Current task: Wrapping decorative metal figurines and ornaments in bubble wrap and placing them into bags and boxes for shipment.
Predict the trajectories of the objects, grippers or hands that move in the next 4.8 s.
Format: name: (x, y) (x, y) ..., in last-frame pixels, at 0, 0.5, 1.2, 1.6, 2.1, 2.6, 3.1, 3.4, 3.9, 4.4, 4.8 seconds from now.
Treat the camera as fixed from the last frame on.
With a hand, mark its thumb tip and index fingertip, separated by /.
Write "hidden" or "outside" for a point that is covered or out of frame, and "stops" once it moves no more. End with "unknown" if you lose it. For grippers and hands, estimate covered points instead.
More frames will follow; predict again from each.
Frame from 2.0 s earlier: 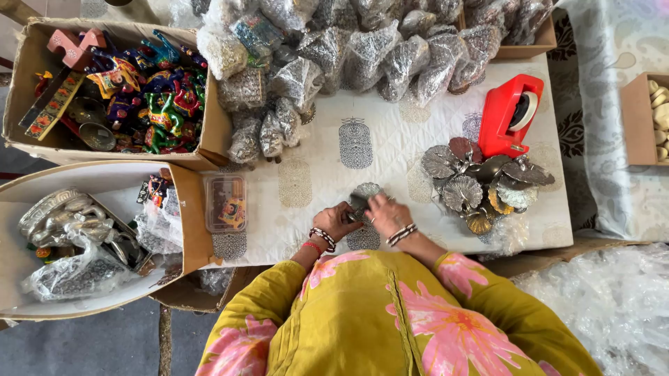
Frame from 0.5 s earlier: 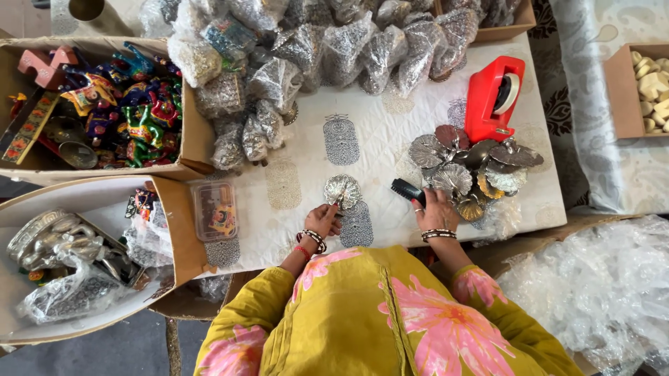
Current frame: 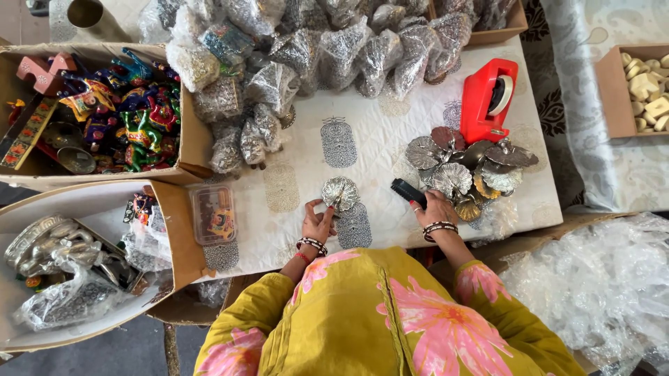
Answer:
small white cloth: hidden (432, 193) (343, 189) (367, 202) (366, 200) (358, 197) (360, 200) (354, 189) (361, 191) (363, 192) (364, 183)
left hand: (331, 208)/(322, 202) (315, 206)/(304, 199) (364, 202)/(371, 203) (362, 209)/(359, 215) (346, 215)/(324, 198) (343, 217)/(320, 190) (344, 217)/(322, 188) stops
right hand: (412, 204)/(427, 191) (416, 193)/(429, 186) (368, 215)/(369, 207) (375, 210)/(369, 199) (379, 218)/(368, 206) (353, 223)/(349, 200) (354, 243)/(349, 206) (347, 227)/(348, 191) (347, 233)/(348, 195) (357, 226)/(350, 199) (349, 228)/(349, 192)

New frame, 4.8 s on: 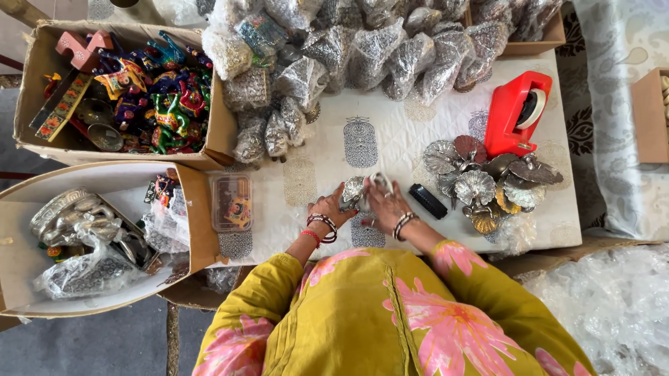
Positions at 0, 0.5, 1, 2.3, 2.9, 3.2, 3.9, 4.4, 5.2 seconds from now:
silver leaf-shaped metal ornament: (355, 192) (356, 193) (359, 193) (358, 205) stops
small white cloth: (379, 183) (378, 187) (376, 196) (382, 206) (387, 196) (384, 200) (390, 184) (384, 187) (391, 199)
left hand: (356, 215)/(341, 183) (353, 215)/(344, 182) (350, 213)/(351, 187) (347, 208)/(349, 192) (355, 223)/(345, 189) (354, 223)/(345, 188) (354, 223)/(344, 189) (347, 220)/(346, 191) (353, 220)/(350, 198)
right hand: (361, 226)/(364, 190) (364, 233)/(365, 193) (367, 230)/(361, 200) (375, 246)/(371, 216) (369, 240)/(367, 206) (372, 240)/(365, 213) (369, 228)/(371, 189) (383, 202)/(376, 191) (394, 213)/(394, 205)

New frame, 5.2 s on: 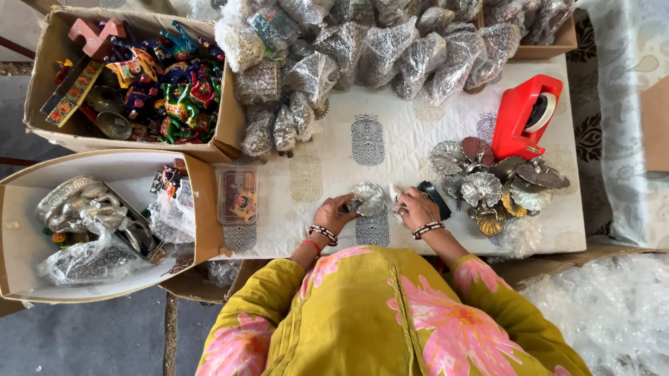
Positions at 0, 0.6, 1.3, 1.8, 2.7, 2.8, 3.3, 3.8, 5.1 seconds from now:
small white cloth: (397, 198) (375, 189) (372, 200) (384, 191) (373, 194) (380, 198) (385, 198) (384, 199) (395, 193)
left hand: (359, 218)/(356, 196) (358, 215)/(346, 182) (356, 214)/(347, 180) (355, 213)/(347, 180) (360, 224)/(355, 185) (360, 225)/(355, 186) (362, 223)/(358, 189) (363, 221)/(360, 191) (362, 201)/(364, 195)
right hand: (401, 212)/(400, 205) (386, 199)/(374, 189) (373, 208)/(367, 200) (384, 195)/(382, 189) (384, 200)/(377, 198) (389, 207)/(385, 205) (394, 214)/(385, 202) (387, 217)/(378, 204) (399, 199)/(396, 197)

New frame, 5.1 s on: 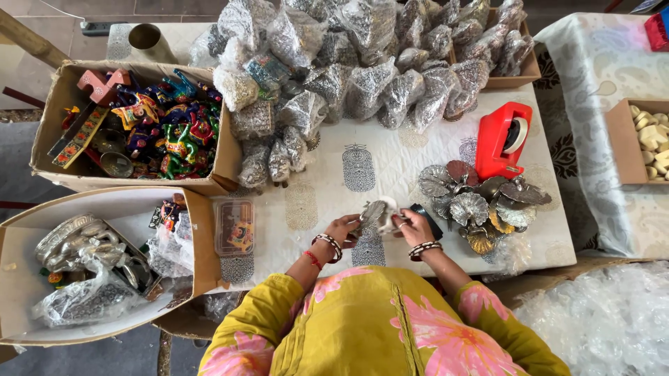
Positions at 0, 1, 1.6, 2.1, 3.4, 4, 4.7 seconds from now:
silver leaf-shaped metal ornament: (373, 215) (356, 200) (376, 226) (353, 225) (355, 216) (347, 210) (343, 206)
small white cloth: (389, 213) (369, 187) (373, 200) hidden hidden (374, 222) hidden
left hand: (358, 222)/(360, 217) (350, 205)/(362, 214) (368, 229)/(379, 239) (339, 230)/(336, 215) (343, 230)/(334, 220) (340, 233)/(332, 226) (334, 229)/(331, 222)
right hand: (393, 218)/(391, 216) (373, 201)/(371, 174) (377, 194)/(375, 191) (393, 243)/(396, 237) (367, 227)/(376, 206) (374, 221)/(375, 208) (362, 244)/(346, 219)

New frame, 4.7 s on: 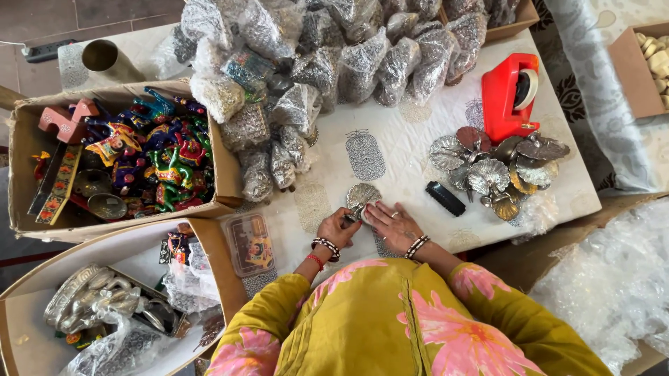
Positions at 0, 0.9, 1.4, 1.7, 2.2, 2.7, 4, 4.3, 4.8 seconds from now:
silver leaf-shaped metal ornament: (363, 200) (368, 211) (369, 208) (367, 206) (367, 205) (371, 212) stops
small white cloth: hidden (364, 195) (383, 196) (382, 216) (376, 218) (366, 198) (383, 210) (368, 198) (390, 200)
right hand: (388, 233)/(367, 212) (377, 195)/(365, 191) (387, 200)/(383, 196) (383, 221)/(380, 214) (383, 222)/(375, 216) (370, 198)/(364, 197) (380, 211)/(380, 209) (370, 198)/(367, 195) (387, 204)/(388, 202)

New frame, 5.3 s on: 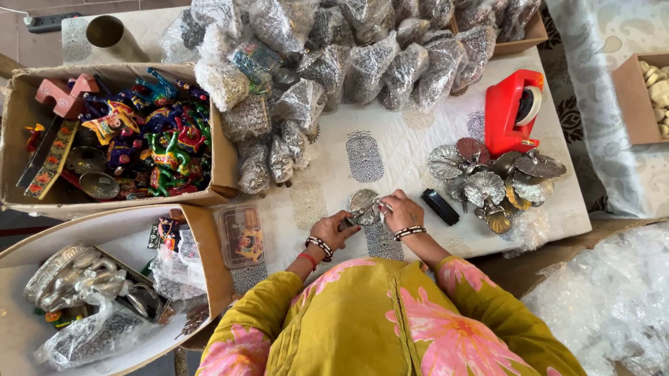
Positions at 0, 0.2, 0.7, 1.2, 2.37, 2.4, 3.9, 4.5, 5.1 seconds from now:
small white cloth: (382, 211) (364, 219) (356, 206) (380, 214) (385, 201) (387, 194) (382, 215) (379, 201) (381, 210)
right hand: (378, 211)/(379, 208) (373, 227)/(369, 222) (362, 204)/(357, 203) (377, 223)/(378, 219) (386, 203)/(382, 200) (388, 197)/(384, 195) (381, 213)/(380, 209) (381, 200)/(379, 199) (381, 208)/(381, 205)

